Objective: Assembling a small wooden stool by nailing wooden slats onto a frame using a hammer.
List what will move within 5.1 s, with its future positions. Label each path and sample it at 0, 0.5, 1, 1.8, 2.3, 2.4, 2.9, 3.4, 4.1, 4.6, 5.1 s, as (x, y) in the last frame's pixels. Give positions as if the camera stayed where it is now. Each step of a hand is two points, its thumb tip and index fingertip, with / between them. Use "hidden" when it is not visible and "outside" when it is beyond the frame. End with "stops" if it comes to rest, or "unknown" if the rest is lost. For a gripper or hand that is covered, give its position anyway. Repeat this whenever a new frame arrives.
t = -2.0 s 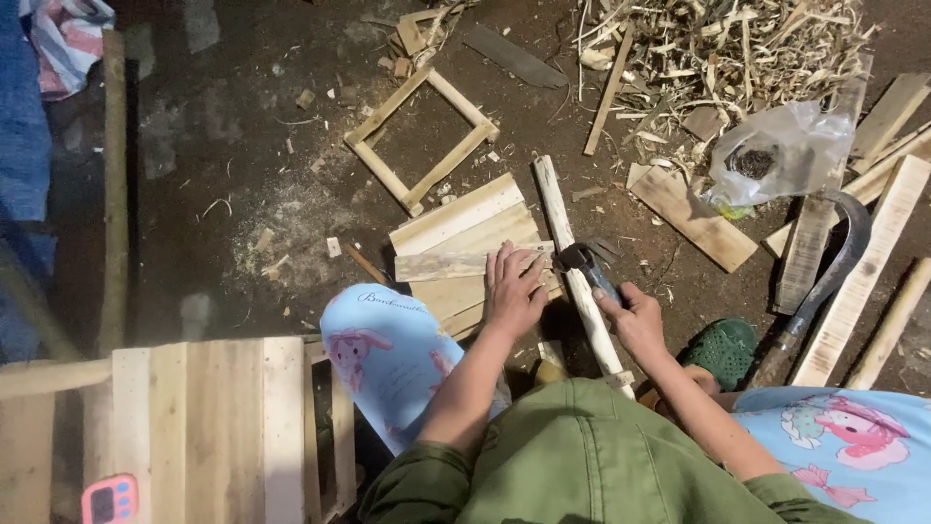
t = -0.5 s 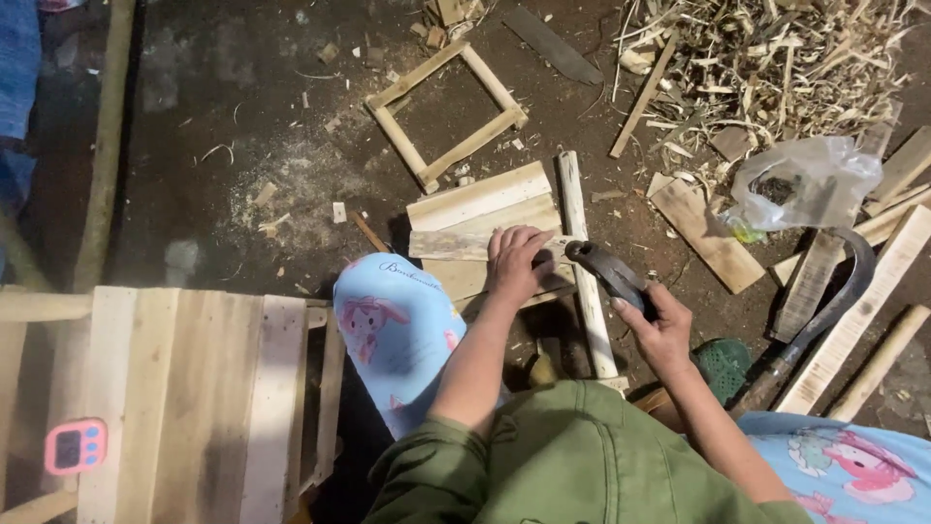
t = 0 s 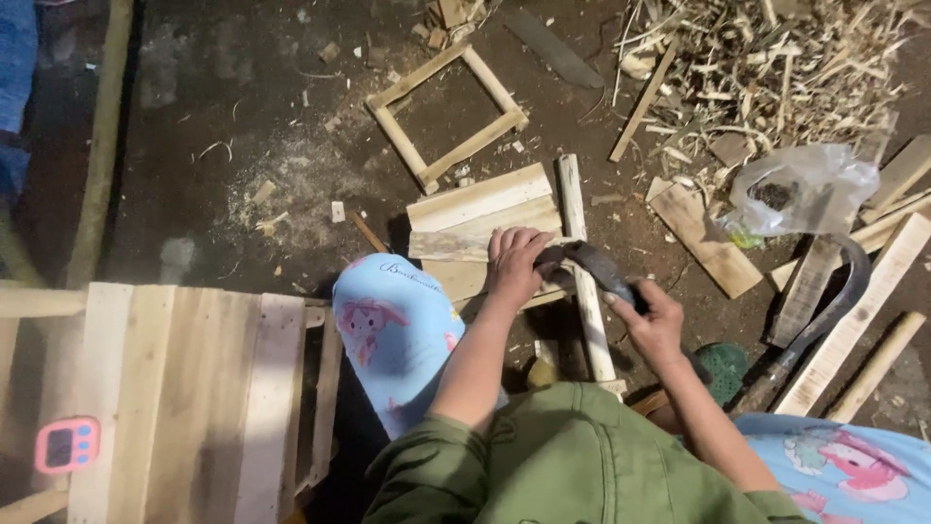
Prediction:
claw hammer with black handle: (626, 295) (634, 288) (652, 283) (649, 299) (635, 301) (634, 299) (622, 300) (648, 298) (623, 306) (633, 311) (629, 299)
short flat wooden slat: (487, 247) (486, 240) (490, 237) (487, 239) (488, 242) (489, 242) (484, 248) (483, 238) (486, 225) stops
left hand: (550, 261)/(551, 231) (548, 260)/(547, 231) (552, 256)/(549, 230) (567, 256)/(547, 228) (560, 263)/(547, 231) (549, 262)/(548, 230) (542, 259)/(546, 230) (551, 260)/(544, 227) (548, 240)/(546, 205) stops
right hand: (610, 297)/(624, 288) (616, 297)/(630, 281) (631, 287)/(648, 268) (641, 294)/(643, 308) (620, 302)/(631, 296) (616, 303)/(629, 294) (609, 301)/(624, 289) (636, 292)/(642, 311) (603, 300)/(620, 289) (618, 312)/(634, 305) (606, 297)/(630, 291)

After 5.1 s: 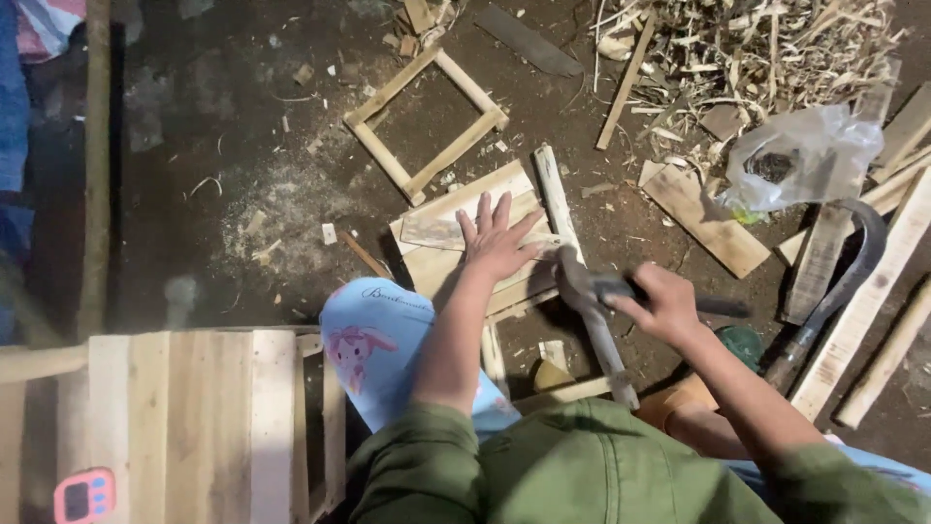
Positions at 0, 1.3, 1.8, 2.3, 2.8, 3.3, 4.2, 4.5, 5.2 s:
claw hammer with black handle: (633, 294) hidden hidden (766, 247) (794, 264) (828, 302) (699, 293) (629, 289) (635, 289)
short flat wooden slat: (480, 239) (488, 230) (499, 227) (499, 227) (499, 227) (499, 227) (491, 245) (481, 236) (478, 238)
left hand: (538, 244)/(538, 211) (562, 262)/(549, 203) (363, 352)/(327, 298) (337, 358)/(315, 338) (300, 337)/(290, 315) (520, 290)/(513, 248) (543, 246)/(542, 235) (530, 207)/(512, 188) (524, 210)/(516, 183)

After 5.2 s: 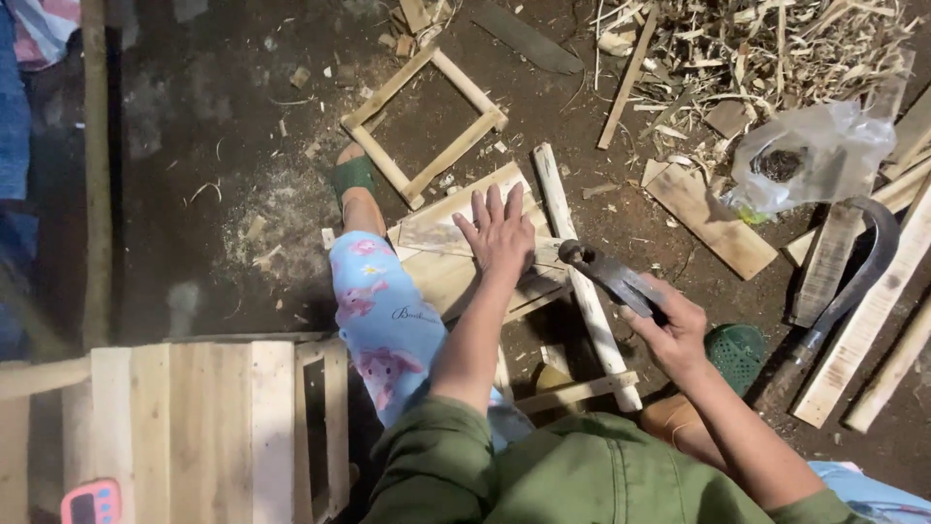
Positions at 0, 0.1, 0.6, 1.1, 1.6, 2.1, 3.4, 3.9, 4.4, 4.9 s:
claw hammer with black handle: (640, 298) (618, 295) (625, 292) (699, 338) (644, 354) stops
short flat wooden slat: (477, 245) (479, 240) (480, 247) (486, 245) (511, 243) (543, 299) (540, 294) (523, 298) (507, 291) (489, 269)
left hand: (523, 214)/(515, 186) (522, 215)/(515, 186) (523, 217)/(514, 187) (528, 264)/(520, 223) (539, 258)/(538, 222) (540, 267)/(562, 281) (577, 299)/(558, 250) (561, 302)/(545, 255) (547, 298)/(553, 256) (523, 285)/(536, 253)
right hand: (616, 309)/(625, 281) (606, 308)/(616, 281) (609, 294)/(622, 267) (686, 307)/(700, 302) (636, 330)/(653, 308) (602, 272)/(615, 238) (602, 250)/(605, 225) (576, 259)/(586, 235) (585, 263)/(597, 246) (567, 280)/(601, 260)

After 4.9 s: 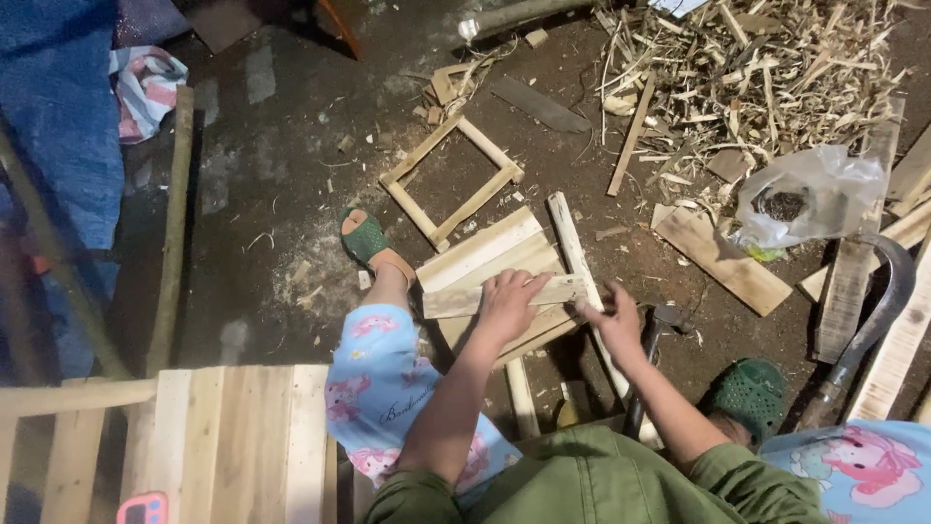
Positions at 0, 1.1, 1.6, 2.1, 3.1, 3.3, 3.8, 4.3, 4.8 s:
claw hammer with black handle: (644, 367) (644, 367) (644, 367) (644, 367) (659, 373) (659, 381) (662, 380) (708, 344) (670, 299)
short flat wooden slat: (503, 295) (466, 270) (441, 259) (488, 331) (537, 284) (537, 276) (535, 269) stops
small slat-topped wooden stool: (498, 287) (518, 302) (516, 260) (550, 310) stops
left hand: (535, 310)/(547, 281) (486, 270)/(462, 252) (464, 236)/(433, 231) (504, 303)/(474, 300) (565, 292)/(559, 258) (565, 285)/(562, 253) (584, 263)/(578, 238) (580, 253)/(574, 242) (577, 248)/(574, 243)
right hand: (575, 303)/(607, 286) (548, 325)/(573, 317) (563, 260)/(583, 250) (603, 284)/(615, 273) (656, 365)/(679, 366) (646, 378)/(668, 373) (655, 380)/(668, 376) (695, 337)/(694, 328) (665, 301)/(658, 299)

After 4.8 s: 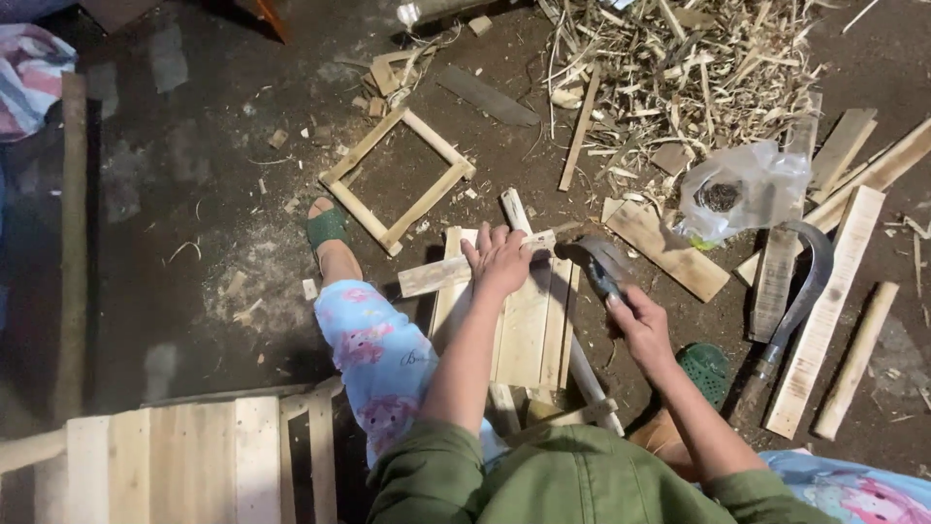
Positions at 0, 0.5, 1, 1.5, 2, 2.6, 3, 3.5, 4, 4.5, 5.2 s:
claw hammer with black handle: (615, 298) (609, 285) (607, 290) (612, 288) (600, 288) (597, 286) (597, 292) (801, 380) (864, 414) (848, 399) (819, 390)
left hand: (525, 243)/(521, 237) (520, 243)/(518, 238) (520, 241)/(516, 238) (521, 240)/(517, 238) (519, 239)/(516, 234) (517, 243)/(515, 234) (517, 245)/(514, 235) (532, 258)/(519, 226) (545, 263)/(525, 233) (546, 267)/(537, 238) (562, 282)/(560, 240)
right hand: (610, 298)/(604, 296) (599, 283)/(604, 295) (596, 287)/(601, 300) (597, 291)/(603, 300) (589, 291)/(600, 296) (587, 285)/(598, 299) (583, 292)/(598, 299) (789, 367)/(765, 359) (836, 398)/(808, 397) (810, 383)/(793, 388) (777, 361)/(757, 361)

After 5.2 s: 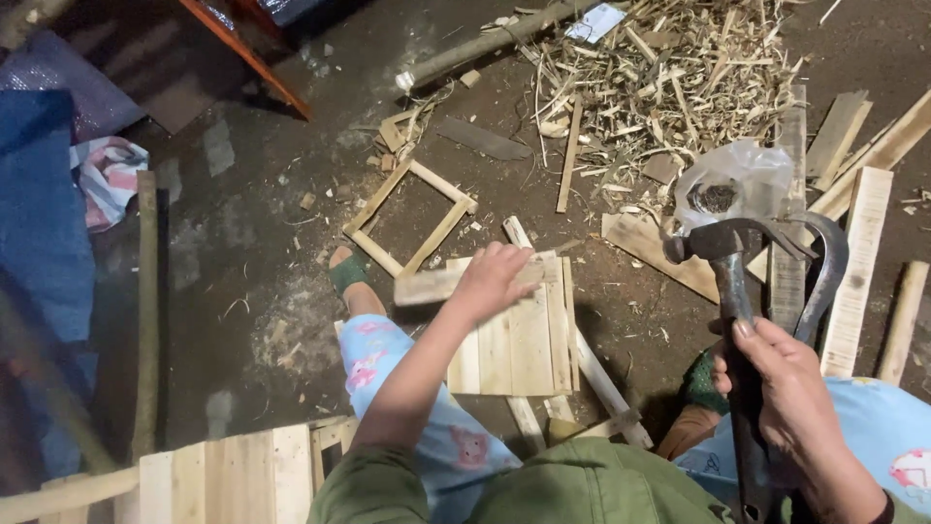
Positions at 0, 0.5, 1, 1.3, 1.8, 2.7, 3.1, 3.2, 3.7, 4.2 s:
claw hammer with black handle: (742, 342) (715, 335) (694, 332) (683, 321) (667, 320) (636, 326) (587, 313) (578, 306) (561, 297) (560, 282)
short flat wooden slat: (470, 279) (487, 261) (485, 264) (487, 258) (480, 238) (448, 252) (460, 246) stops
left hand: (538, 289)/(533, 252) (538, 280)/(543, 248) (508, 250)/(480, 240) (504, 252)/(442, 235) (492, 246)/(456, 206) (420, 216)/(433, 220) (429, 216)/(436, 237) (435, 216)/(436, 232) (441, 226)/(435, 234) (443, 230)/(439, 232)
right hand: (738, 330)/(721, 334) (708, 323)/(695, 324) (688, 317)/(678, 321) (677, 314)/(669, 317) (661, 312)/(653, 315) (624, 302)/(620, 315) (578, 306)/(584, 324) (569, 302)/(577, 319) (551, 289)/(564, 302) (551, 283)/(559, 298)

